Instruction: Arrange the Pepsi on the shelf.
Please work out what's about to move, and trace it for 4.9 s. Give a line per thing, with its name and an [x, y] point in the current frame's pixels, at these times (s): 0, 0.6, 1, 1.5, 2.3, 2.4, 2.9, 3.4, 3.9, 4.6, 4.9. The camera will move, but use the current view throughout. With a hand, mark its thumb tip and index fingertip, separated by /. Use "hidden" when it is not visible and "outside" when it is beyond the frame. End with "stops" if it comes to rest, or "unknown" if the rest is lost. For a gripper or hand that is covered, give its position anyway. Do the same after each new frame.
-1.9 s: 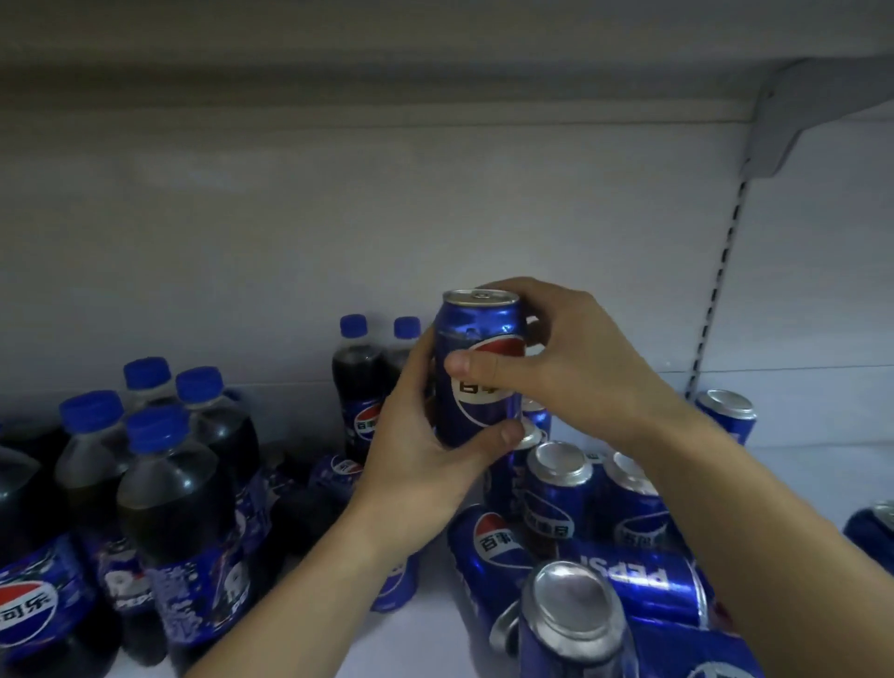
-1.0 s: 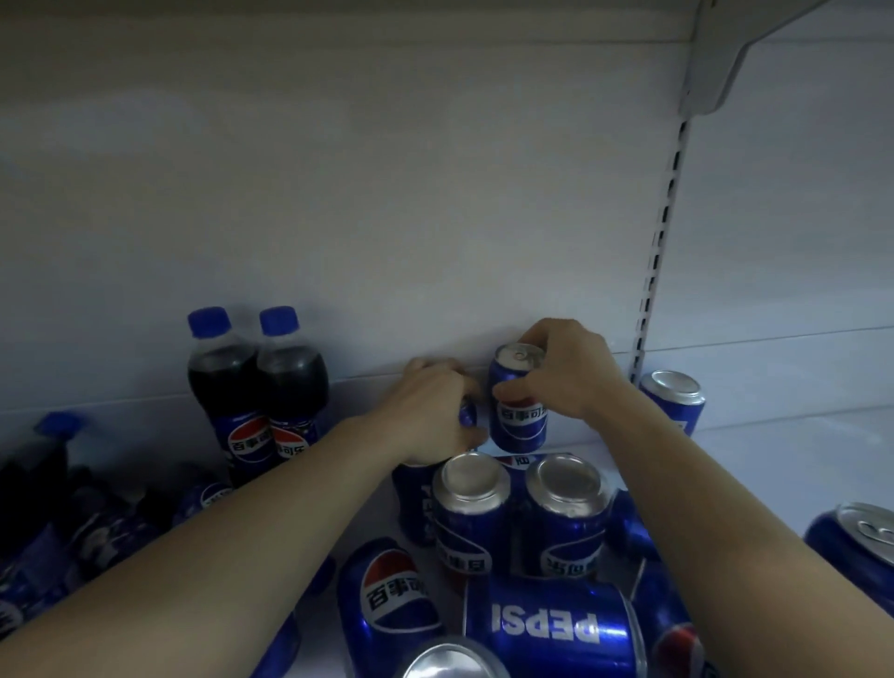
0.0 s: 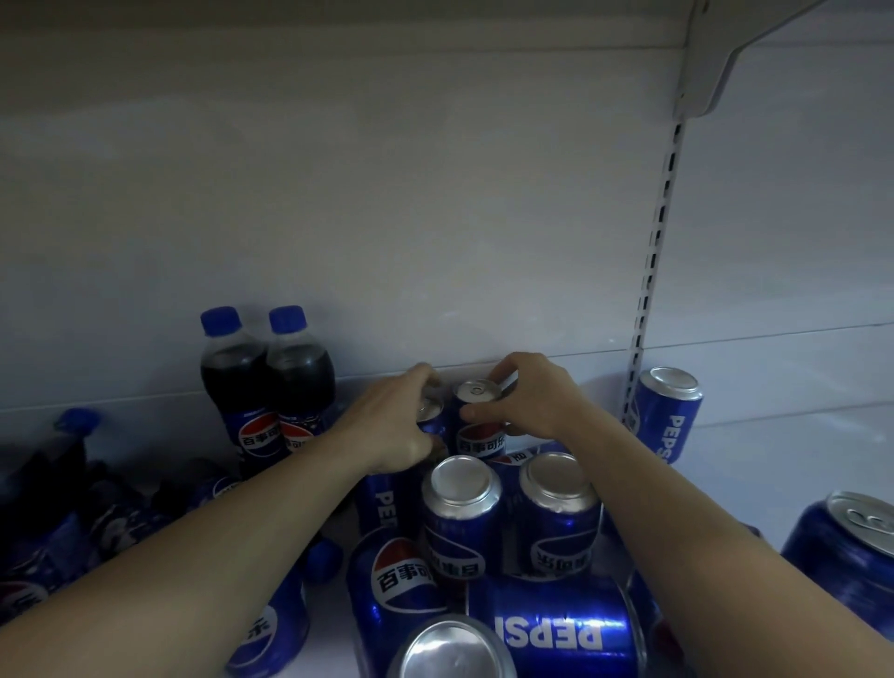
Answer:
blue Pepsi can: [433, 417] [396, 338] [391, 362] [419, 416] [425, 430] [422, 430] [399, 438] [399, 438] [399, 438] [399, 438] [415, 442]
blue Pepsi can: [518, 464] [518, 464] [518, 464] [518, 464] [518, 464] [518, 464] [508, 471] [502, 447] [379, 331] [517, 351] [531, 368]
left hand: [443, 442]/[442, 377] [418, 293]/[376, 217] [412, 309]/[383, 264] [433, 391]/[416, 345] [438, 413]/[418, 389] [432, 414]/[410, 390] [418, 432]/[429, 400] [402, 438]/[422, 401] [371, 321]/[381, 320] [410, 365]/[393, 322] [414, 407]/[427, 393]
right hand: [459, 412]/[491, 384] [374, 357]/[387, 274] [370, 375]/[388, 263] [475, 372]/[485, 329] [512, 459]/[509, 431] [527, 469]/[511, 462] [504, 464]/[514, 441] [498, 449]/[504, 446] [415, 327]/[421, 305] [501, 356]/[524, 291] [522, 374]/[538, 310]

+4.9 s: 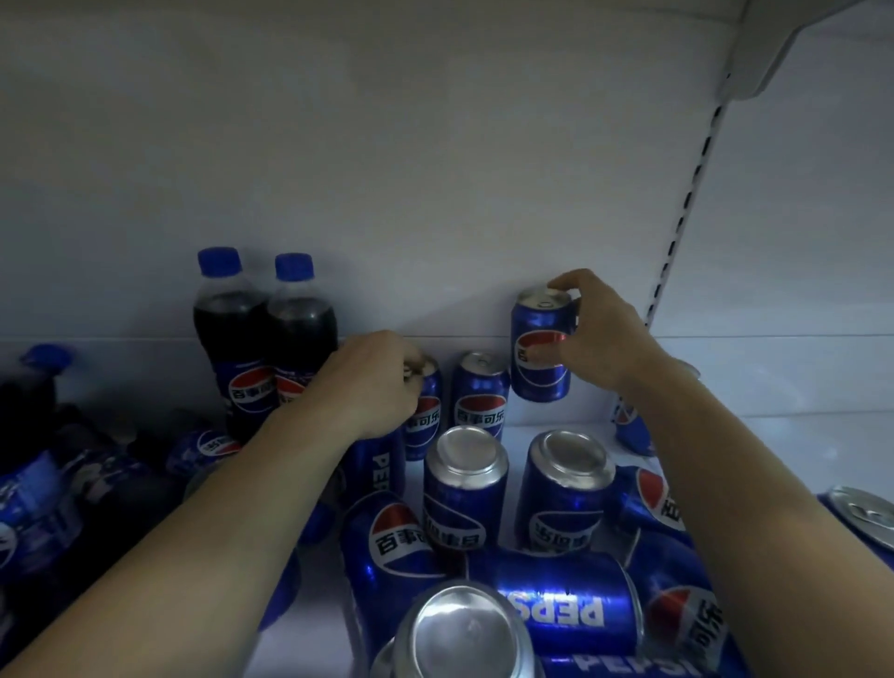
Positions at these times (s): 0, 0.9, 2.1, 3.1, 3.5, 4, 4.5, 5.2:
blue Pepsi can: [423, 408] [425, 405] [421, 371] stops
blue Pepsi can: [542, 345] [534, 402] [537, 437] stops
blue Pepsi can: [464, 491] [464, 491] [428, 312] [433, 424] [417, 446] [407, 455] [407, 455] [413, 450]
blue Pepsi can: [374, 466] [374, 466] [374, 466] [334, 395] [317, 393] [343, 313] [451, 267] [486, 425]
left hand: [419, 374]/[431, 362] [420, 388]/[442, 351] [440, 281]/[409, 230] [369, 370]/[367, 307] [355, 366]/[354, 297] [352, 253]/[342, 249] [401, 284]/[433, 304] [426, 416]/[421, 383]
right hand: [529, 351]/[551, 288] [527, 416]/[533, 351] [412, 383]/[429, 246] [427, 432]/[428, 357] [408, 460]/[421, 380] [395, 410]/[391, 277] [467, 247]/[482, 196] [466, 415]/[474, 353]

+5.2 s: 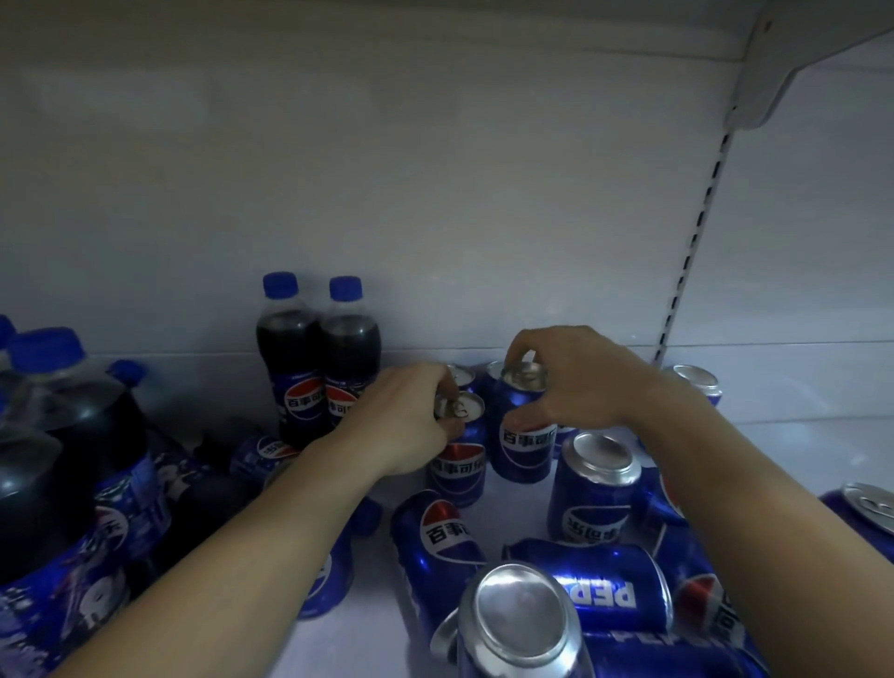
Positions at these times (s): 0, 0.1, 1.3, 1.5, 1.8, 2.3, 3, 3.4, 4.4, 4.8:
blue Pepsi can: [457, 450] [456, 450] [464, 466] [464, 466] [464, 466] [467, 482] [473, 489] [467, 454] [470, 447] [456, 452]
blue Pepsi can: [524, 426] [520, 437] [535, 468] [535, 468] [535, 468] [534, 445] [544, 448] [534, 447] stops
blue Pepsi can: [594, 491] [594, 491] [599, 400] [570, 367] [564, 367] [627, 383] [605, 435] [588, 442] [595, 438] [582, 497]
blue Pepsi can: [588, 586] [588, 586] [588, 586] [588, 586] [588, 586] [588, 586] [588, 586] [588, 586] [588, 586] [557, 530]
left hand: [464, 421]/[458, 391] [466, 422]/[459, 395] [511, 347]/[508, 356] [524, 329]/[522, 345] [537, 330]/[515, 314] [533, 381]/[542, 353] [514, 441]/[539, 384] [489, 428]/[470, 368] [495, 465]/[450, 347] [464, 449]/[470, 370]
right hand: [501, 420]/[505, 363] [502, 436]/[506, 373] [609, 361]/[611, 335] [597, 358]/[599, 313] [546, 423]/[580, 341] [590, 399]/[621, 326] [587, 448]/[597, 381] [568, 458]/[583, 392] [570, 437]/[604, 360] [536, 559]/[504, 465]

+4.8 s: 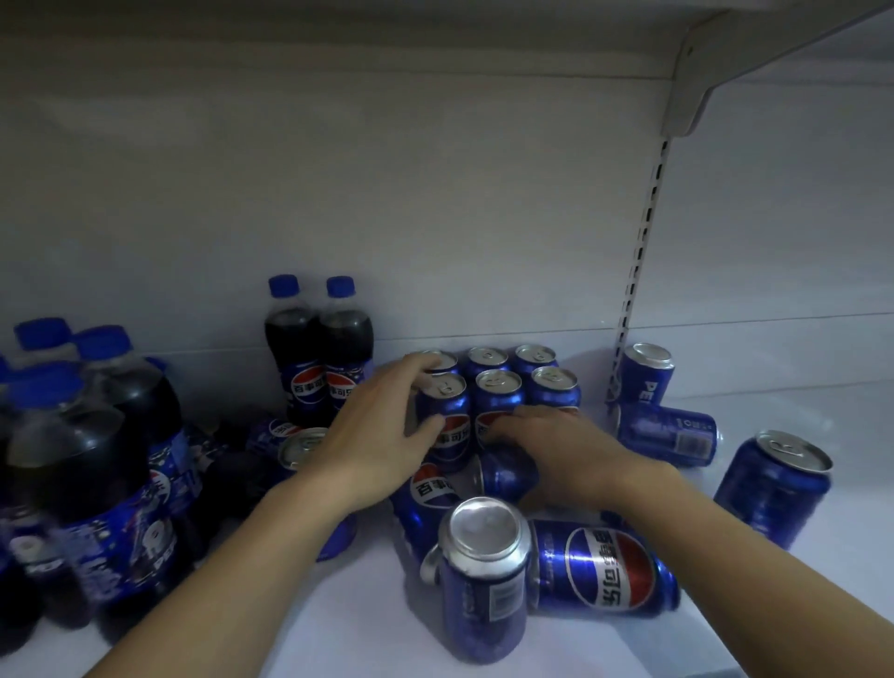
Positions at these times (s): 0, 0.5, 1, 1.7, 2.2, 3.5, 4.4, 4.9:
blue Pepsi can: [510, 466] [489, 399] [422, 381] [470, 433] [441, 460] [438, 479] stops
blue Pepsi can: [483, 580] [483, 580] [483, 580] [483, 580] [483, 580] [481, 400] [520, 410] [509, 455]
left hand: [442, 415]/[446, 350] [468, 424]/[465, 354] [451, 437]/[429, 356] [414, 539]/[481, 473] [396, 510]/[450, 484] [439, 362]/[448, 374] [439, 384]/[439, 345] [396, 448]/[394, 414]
right hand: [508, 509]/[482, 433] [506, 414]/[508, 337] [422, 375]/[441, 313] [466, 438]/[473, 374] [441, 473]/[441, 396] [502, 450]/[507, 370] [489, 415]/[516, 326] [486, 470]/[514, 389]

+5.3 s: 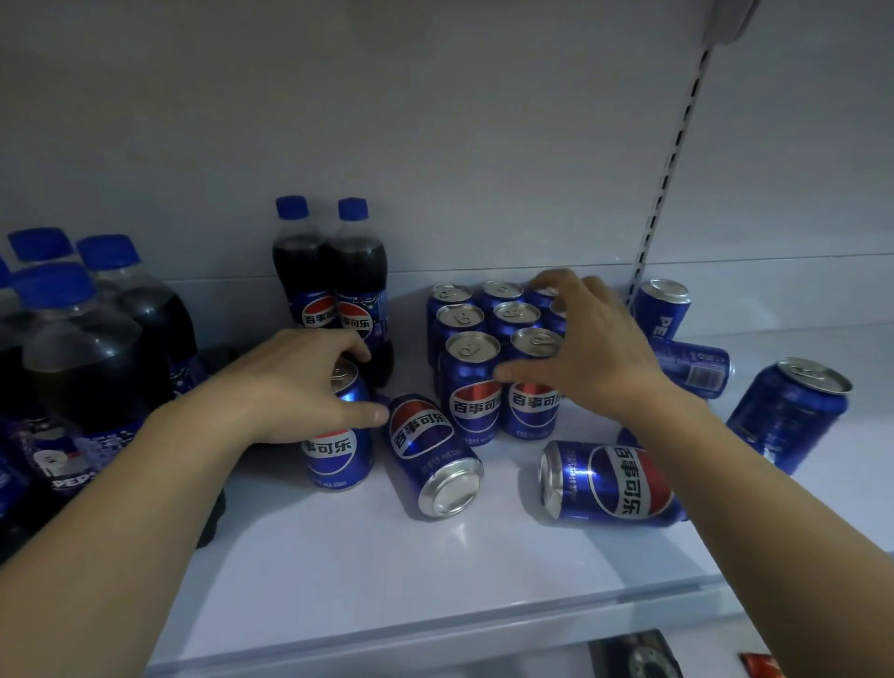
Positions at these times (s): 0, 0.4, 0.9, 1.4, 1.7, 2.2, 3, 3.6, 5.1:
blue Pepsi can: [471, 387] [471, 387] [471, 387] [478, 387] [475, 387] [472, 388] [469, 387] [467, 386] [446, 380]
blue Pepsi can: [532, 383] [546, 375] [546, 375] [546, 375] [546, 375] [546, 375] [546, 375] [534, 382] [512, 388]
blue Pepsi can: [337, 426] [345, 350] [594, 286] [615, 353] [597, 379] [593, 379] [590, 379] [574, 399] [574, 399]
blue Pepsi can: [433, 454] [433, 454] [433, 454] [433, 454] [433, 454] [433, 454] [433, 454] [433, 454] [335, 418]
left hand: [388, 413]/[377, 353] [392, 320]/[348, 266] [475, 271]/[474, 258] [484, 364]/[465, 321] [495, 406]/[464, 318] [488, 416]/[448, 307] [488, 422]/[452, 357] [482, 416]/[450, 345] [366, 357]/[327, 338]
right hand: [492, 374]/[531, 284] [366, 404]/[382, 289] [545, 291]/[582, 222] [594, 366]/[610, 299] [572, 398]/[593, 323] [576, 399]/[583, 310] [570, 410]/[589, 313] [520, 372]/[537, 298] [336, 454]/[353, 339]

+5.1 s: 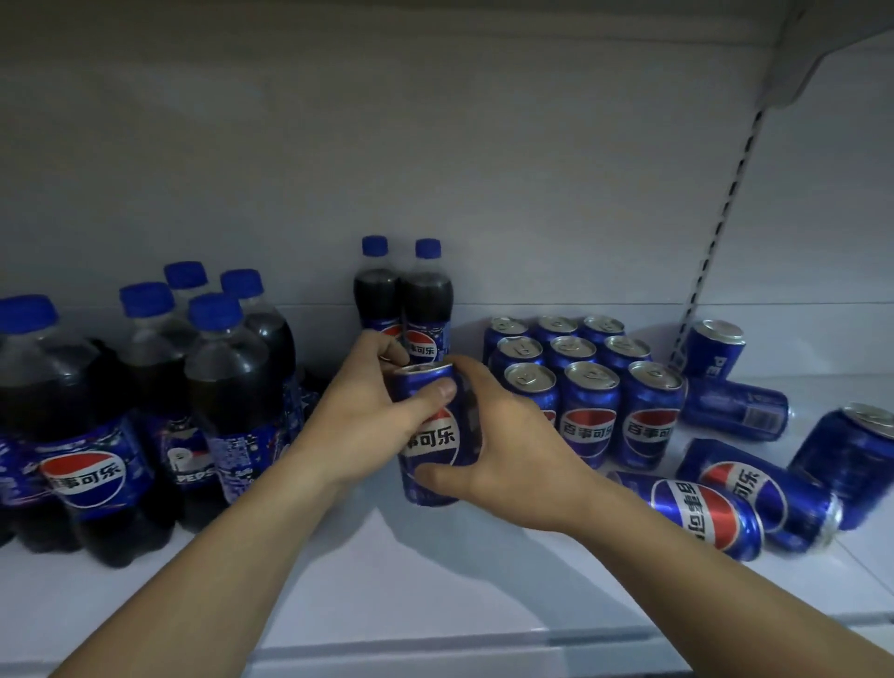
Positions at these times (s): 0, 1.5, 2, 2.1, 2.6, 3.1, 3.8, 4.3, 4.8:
blue Pepsi can: [433, 433] [398, 399] [431, 319] [447, 304] [461, 283] [448, 325] [452, 358] stops
small Pepsi bottle with blue cap: [356, 403] [356, 403] [356, 403] [356, 403] [380, 412] [362, 409] [358, 402] [354, 398] [378, 422]
left hand: [448, 382]/[413, 363] [414, 377]/[388, 343] [444, 286]/[403, 259] [409, 274]/[400, 265] [460, 410]/[454, 366] [445, 423]/[442, 373] [448, 421]/[450, 385] [455, 408]/[453, 391] [631, 485]/[632, 414]
right hand: [420, 468]/[435, 365] [403, 265]/[420, 269] [427, 353]/[409, 273] [432, 329]/[431, 252] [444, 294]/[467, 244] [441, 340]/[436, 282] [449, 357]/[444, 321] [450, 332]/[445, 288] [628, 423]/[615, 396]

